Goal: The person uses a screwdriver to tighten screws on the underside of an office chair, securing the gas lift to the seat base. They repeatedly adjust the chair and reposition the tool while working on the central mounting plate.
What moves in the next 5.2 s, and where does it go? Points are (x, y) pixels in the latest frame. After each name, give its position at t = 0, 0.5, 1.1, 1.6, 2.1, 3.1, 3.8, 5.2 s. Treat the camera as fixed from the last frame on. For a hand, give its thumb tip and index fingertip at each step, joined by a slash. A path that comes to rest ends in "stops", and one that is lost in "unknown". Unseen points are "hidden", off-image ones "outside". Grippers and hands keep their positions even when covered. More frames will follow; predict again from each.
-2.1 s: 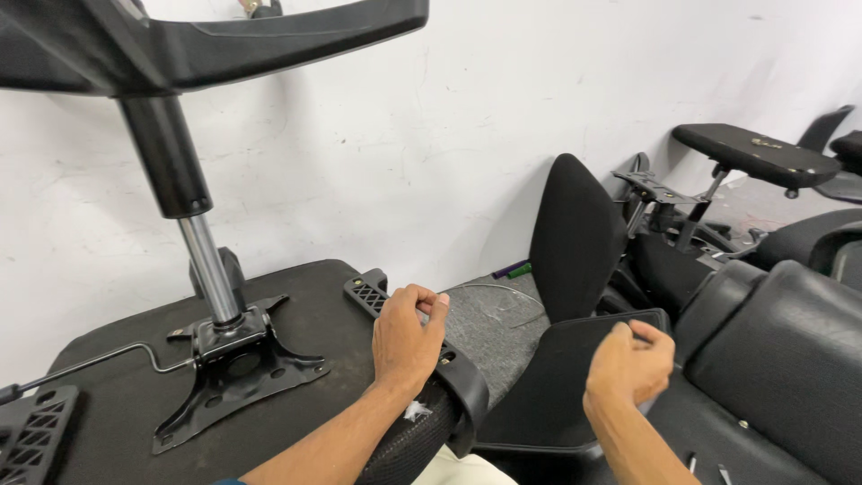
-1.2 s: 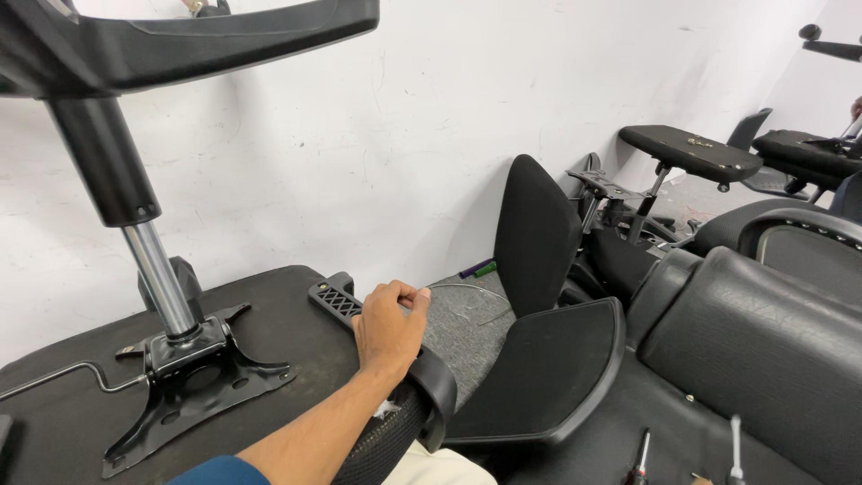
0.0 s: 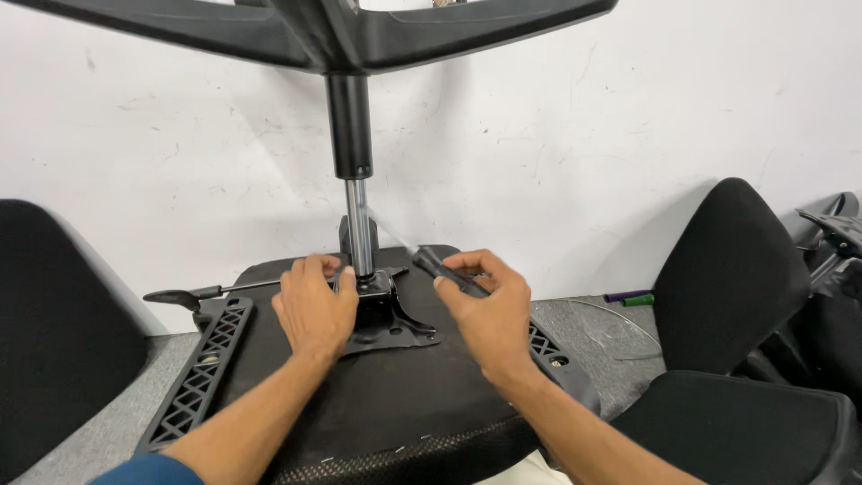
black-handled screwdriver: (431, 264) (362, 249) (295, 217) (245, 209) (240, 218) (783, 355) outside hidden
red and black screwdriver: outside outside outside outside outside outside outside (393, 224)
left hand: (349, 271)/(335, 267) (357, 295)/(340, 279) (312, 237)/(294, 230) (252, 199)/(231, 208) (246, 206)/(219, 219) (640, 304)/(627, 341) (660, 315)/(652, 332) (408, 224)/(398, 223)
right hand: (441, 280)/(445, 269) (359, 257)/(378, 224) (307, 207)/(319, 172) (329, 134)/(366, 120) (339, 160)/(371, 147) (851, 303)/(784, 323) outside (413, 210)/(404, 229)

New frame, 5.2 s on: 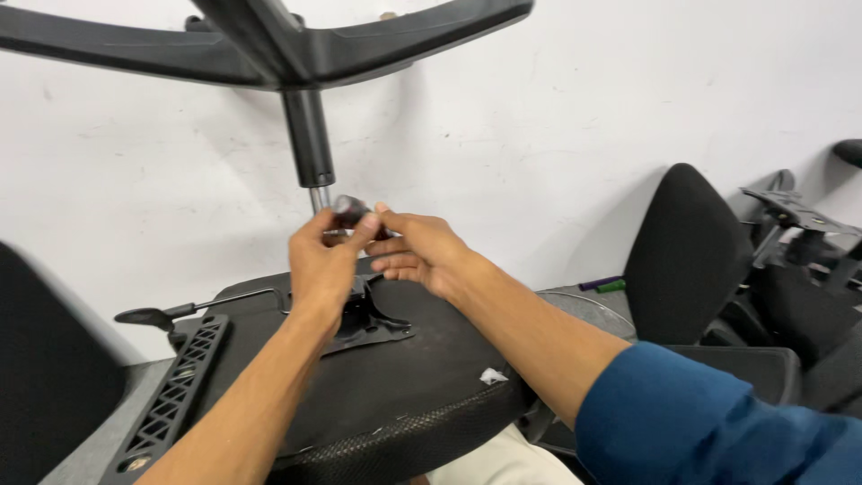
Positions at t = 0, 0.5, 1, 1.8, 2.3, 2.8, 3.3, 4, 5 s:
red and black screwdriver: (358, 218) (202, 264) (203, 253) (246, 231) (261, 231) (263, 228) (262, 227) (280, 224) (277, 225)
left hand: (374, 220)/(366, 221) (154, 231)/(182, 256) (154, 221)/(180, 250) (240, 209)/(234, 225) (258, 209)/(249, 221) (261, 206)/(253, 221) (260, 206)/(253, 216) (287, 204)/(266, 197) (261, 178)/(272, 192)
right hand: (378, 208)/(373, 229) (273, 143)/(313, 142) (296, 142)/(315, 132) stops

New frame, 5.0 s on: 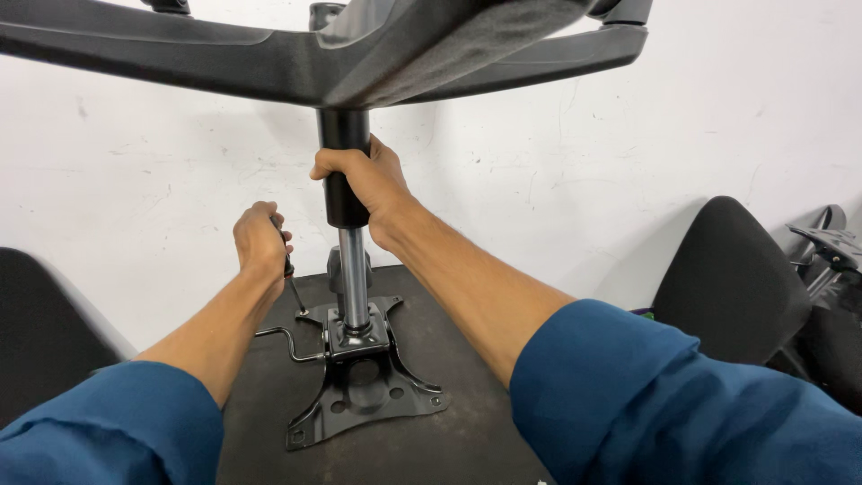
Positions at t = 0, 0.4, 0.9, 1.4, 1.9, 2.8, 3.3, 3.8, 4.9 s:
red and black screwdriver: (284, 256) (282, 260) (277, 256) (287, 247) (285, 246) (284, 250) (282, 247) (275, 252) (225, 293)
left hand: (266, 205)/(280, 220) (265, 201)/(272, 227) (253, 188)/(260, 212) (272, 176)/(286, 209) (275, 186)/(281, 201) (283, 183)/(279, 204) (267, 169)/(278, 199) (270, 190)/(265, 207) (190, 223)/(186, 251)

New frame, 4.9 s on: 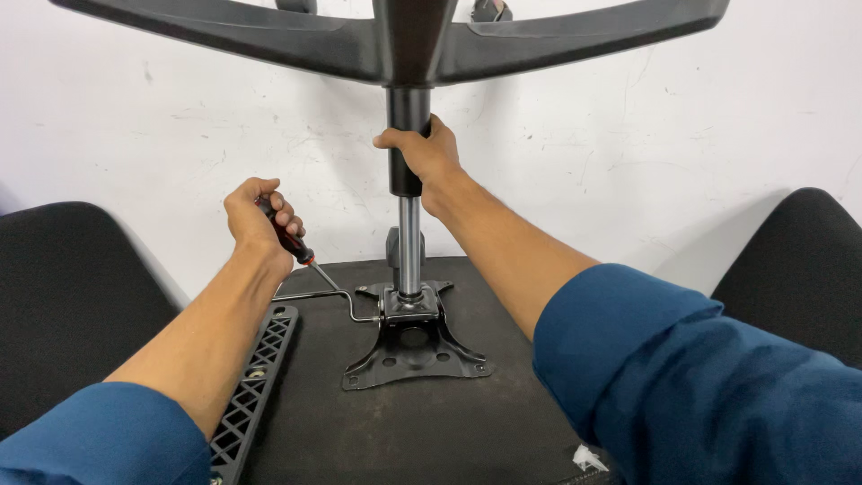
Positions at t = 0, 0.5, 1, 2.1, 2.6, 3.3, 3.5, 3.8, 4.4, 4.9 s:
red and black screwdriver: (294, 245) (281, 238) (299, 256) (325, 228) (330, 226) (341, 219) (333, 216) (335, 217) (338, 218) (322, 217)
left hand: (270, 182)/(265, 206) (242, 172)/(240, 201) (259, 189)/(256, 220) (311, 178)/(310, 184) (308, 154)/(313, 191) (321, 151)/(334, 180) (329, 156)/(329, 173) (320, 154)/(327, 175) (326, 159)/(333, 177) (305, 157)/(320, 174)

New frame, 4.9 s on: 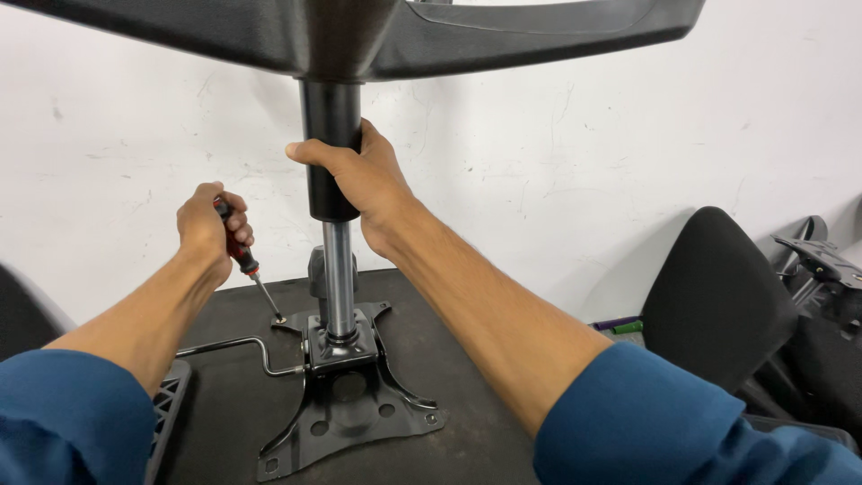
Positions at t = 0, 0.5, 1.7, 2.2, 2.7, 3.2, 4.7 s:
red and black screwdriver: (242, 255) (265, 248) (266, 249) (263, 251) (262, 248) (242, 255) (321, 249)
left hand: (216, 184)/(237, 204) (264, 188)/(256, 200) (260, 183)/(269, 204) (253, 183)/(255, 203) (254, 177)/(252, 195) (226, 182)/(220, 204) (281, 147)/(294, 192)
right hand: (291, 151)/(316, 141) (290, 150)/(314, 141) (288, 148)/(318, 139) (291, 147)/(318, 140) (290, 149)/(318, 138) (289, 149)/(319, 137) (311, 268)/(348, 255)

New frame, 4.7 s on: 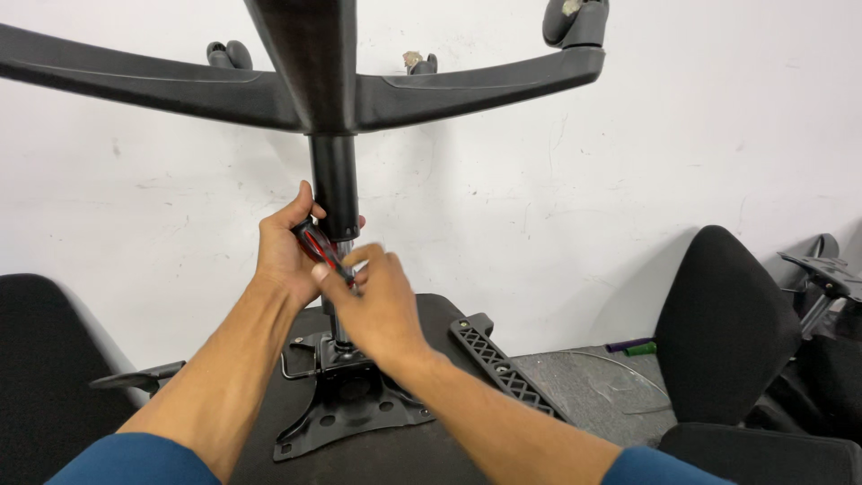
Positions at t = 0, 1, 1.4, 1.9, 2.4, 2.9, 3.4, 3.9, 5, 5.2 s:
black-handled screwdriver: hidden outside outside outside outside (621, 320) (353, 265) (323, 270) (278, 261) (278, 262)
red and black screwdriver: (333, 260) (763, 387) outside outside outside hidden hidden hidden hidden hidden
black office chair with gas lift and star base: (342, 294) (349, 302) (346, 307) (352, 302) (357, 301) (357, 299) (346, 314) (351, 300) (348, 293) (347, 292)
left hand: (303, 183)/(313, 216) (329, 188)/(330, 213) (339, 185)/(341, 207) (349, 182)/(353, 201) (352, 185)/(359, 201) (334, 191)/(330, 221) (363, 218)/(373, 245) (315, 211)/(343, 236) (250, 210)/(275, 229) (254, 210)/(278, 229)
right hand: (325, 274)/(354, 266) (759, 389)/(755, 408) outside outside outside (619, 313)/(641, 308) (360, 208)/(384, 209) (321, 173)/(332, 210) (317, 195)/(319, 201) (316, 194)/(318, 199)

